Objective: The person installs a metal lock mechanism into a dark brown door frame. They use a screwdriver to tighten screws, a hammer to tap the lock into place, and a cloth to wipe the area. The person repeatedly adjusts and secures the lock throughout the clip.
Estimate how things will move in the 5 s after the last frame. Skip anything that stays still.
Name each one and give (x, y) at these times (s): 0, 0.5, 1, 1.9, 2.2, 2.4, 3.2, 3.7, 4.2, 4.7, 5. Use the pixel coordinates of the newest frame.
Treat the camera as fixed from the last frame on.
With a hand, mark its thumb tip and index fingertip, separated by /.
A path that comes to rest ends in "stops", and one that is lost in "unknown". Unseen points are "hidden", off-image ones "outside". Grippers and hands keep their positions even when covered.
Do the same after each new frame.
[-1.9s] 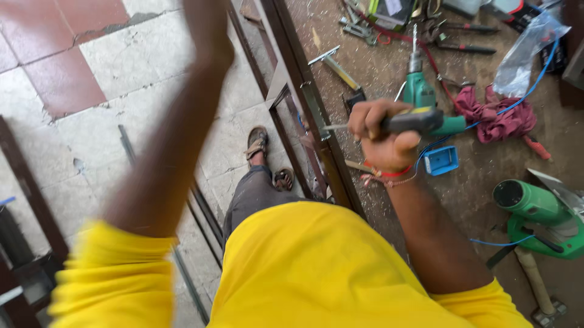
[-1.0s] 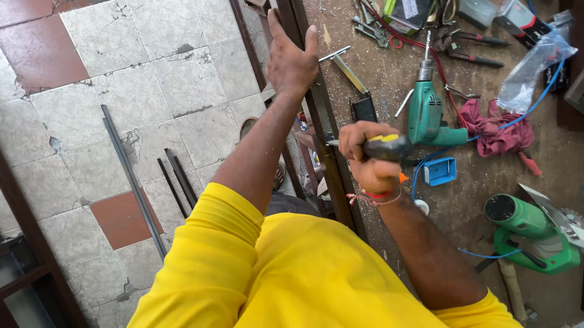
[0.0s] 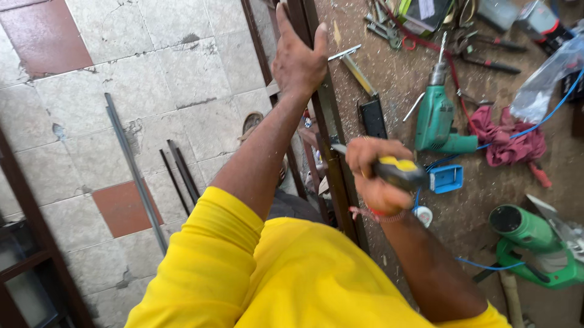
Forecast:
flat metal file with black and yellow handle: (376, 164) (373, 165) (383, 131) (368, 79) (365, 77) (357, 70) (363, 80) (353, 74) (357, 70) (359, 75) (389, 68)
left hand: (321, 26)/(272, 3) (319, 28)/(271, 5) (317, 21)/outside (311, 25)/outside (310, 20)/outside (308, 21)/outside (306, 25)/outside (303, 24)/outside (303, 26)/outside (301, 22)/outside (302, 22)/outside
right hand: (406, 204)/(369, 170) (400, 200)/(362, 166) (409, 163)/(366, 135) (400, 100)/(358, 86) (386, 100)/(350, 86) (389, 96)/(351, 85) (382, 101)/(344, 85) (382, 100)/(344, 86) (389, 100)/(348, 86) (411, 107)/(361, 86) (457, 96)/(386, 80)

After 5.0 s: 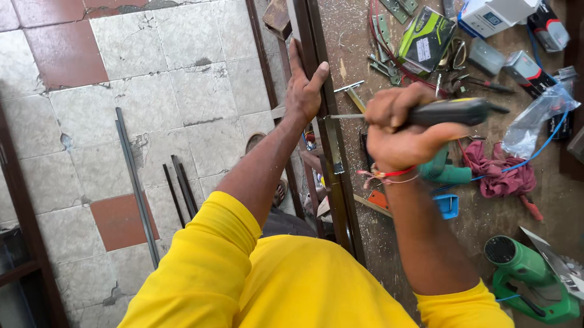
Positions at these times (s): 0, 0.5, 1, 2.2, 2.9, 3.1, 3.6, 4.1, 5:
flat metal file with black and yellow handle: (411, 114) (391, 111) (375, 123) (365, 111) (493, 217) (385, 248) (228, 188) (246, 169) (278, 180)
left hand: (327, 62)/(287, 34) (328, 62)/(288, 36) (330, 61)/(289, 35) (325, 55)/(286, 29) (313, 128)/(330, 100) (293, 135)/(319, 121) (270, 141)/(303, 145) (248, 138)/(293, 148) (253, 138)/(294, 148)
right hand: (473, 145)/(406, 122) (429, 131)/(380, 116) (405, 150)/(369, 126) (374, 123)/(355, 106) (478, 220)/(487, 212) (368, 262)/(382, 253) (200, 189)/(230, 189) (215, 156)/(241, 170) (266, 187)/(269, 188)

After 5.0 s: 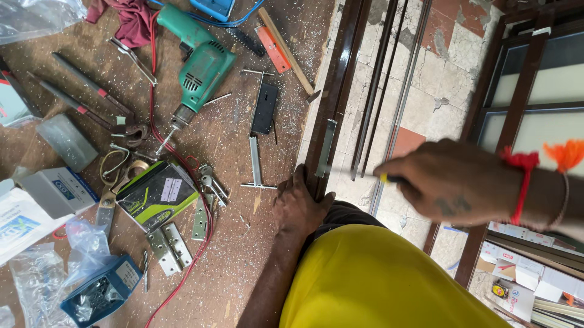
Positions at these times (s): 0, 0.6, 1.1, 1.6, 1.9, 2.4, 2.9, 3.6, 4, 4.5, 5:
flat metal file with black and yellow handle: (379, 178) (375, 184) (363, 185) (356, 178) (356, 178) (365, 172) (342, 177) (348, 178) (333, 181) stops
right hand: (402, 185)/(385, 174) (415, 199)/(411, 194) (432, 199)/(443, 188) (409, 200)/(396, 180) (405, 189)/(404, 179) (412, 188)/(401, 169) (386, 205)/(391, 193) (378, 199)/(372, 192) (375, 199)/(375, 188) (374, 204)/(385, 197) (374, 206)/(375, 195)

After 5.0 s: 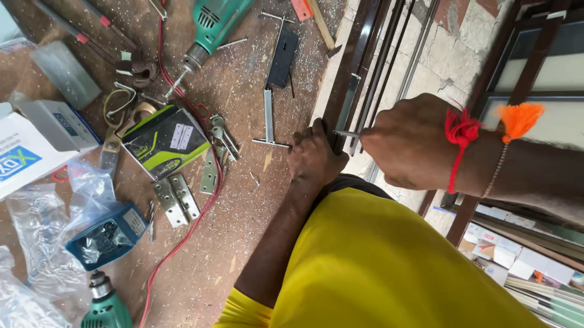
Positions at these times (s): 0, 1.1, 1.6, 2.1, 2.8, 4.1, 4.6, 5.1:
flat metal file with black and yellow handle: (358, 135) (372, 133) (516, 20) (474, 16) (346, 48) (301, 90) (263, 62) (323, 27)
left hand: (341, 158)/(313, 123) (342, 158)/(315, 125) (339, 142)/(302, 114) (335, 111)/(303, 105) (311, 161)/(295, 165) (314, 146)/(315, 141) (341, 63)/(311, 87) (294, 158)/(278, 160)
right hand: (402, 159)/(404, 149) (408, 154)/(408, 142) (502, 67)/(500, 33) (506, 42)/(492, 8) (382, 29)/(356, 32) (290, 74)/(293, 92) (283, 38)/(257, 59) outside/(318, 15)

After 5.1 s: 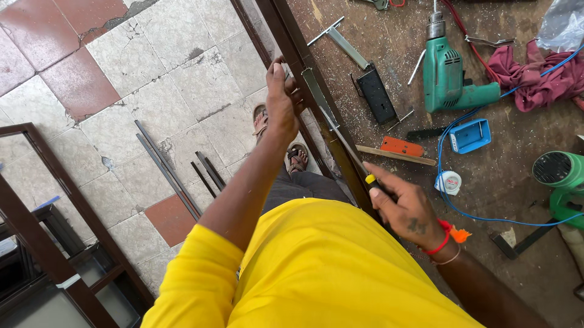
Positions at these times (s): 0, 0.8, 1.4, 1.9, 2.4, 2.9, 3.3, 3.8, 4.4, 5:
flat metal file with black and yellow handle: (360, 164) (343, 152) (338, 134) (330, 121) (342, 145) (354, 165) (344, 147) (361, 173) (344, 148) (339, 137)
left hand: (278, 68)/(280, 63) (291, 86)/(326, 89) (291, 85)/(325, 87) (293, 87)/(324, 88) (292, 87)/(325, 88) (292, 85)/(325, 87) (292, 84)/(327, 88) (293, 83)/(327, 86) (295, 85)/(326, 87) (294, 86)/(322, 85)
right hand: (375, 194)/(370, 167) (349, 179)/(347, 147) (346, 165)/(343, 130) (346, 161)/(342, 129) (347, 172)/(344, 136) (356, 187)/(351, 153) (354, 183)/(351, 149) (362, 192)/(355, 158) (353, 179)/(348, 144) (348, 166)/(344, 129)

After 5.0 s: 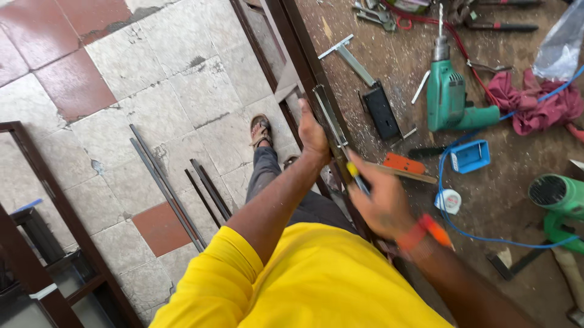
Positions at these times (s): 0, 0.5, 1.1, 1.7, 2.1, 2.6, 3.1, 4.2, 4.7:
flat metal file with black and yellow handle: (344, 153) (353, 158) (352, 160) (365, 172) (352, 147) (354, 152) (362, 153) (356, 155) (350, 153)
left hand: (299, 101)/(326, 100) (301, 102)/(329, 104) (299, 101)/(327, 101) (294, 103)/(329, 108) (295, 105)/(330, 110) (298, 109)/(326, 109) (301, 112)/(328, 113) (298, 107)/(329, 111) (295, 108)/(325, 109)
right hand: (352, 182)/(349, 145) (352, 180)/(347, 144) (363, 196)/(356, 165) (368, 192)/(361, 165) (362, 179)/(356, 153) (362, 174)/(355, 151) (366, 175)/(359, 150) (364, 182)/(358, 157) (369, 193)/(364, 169)

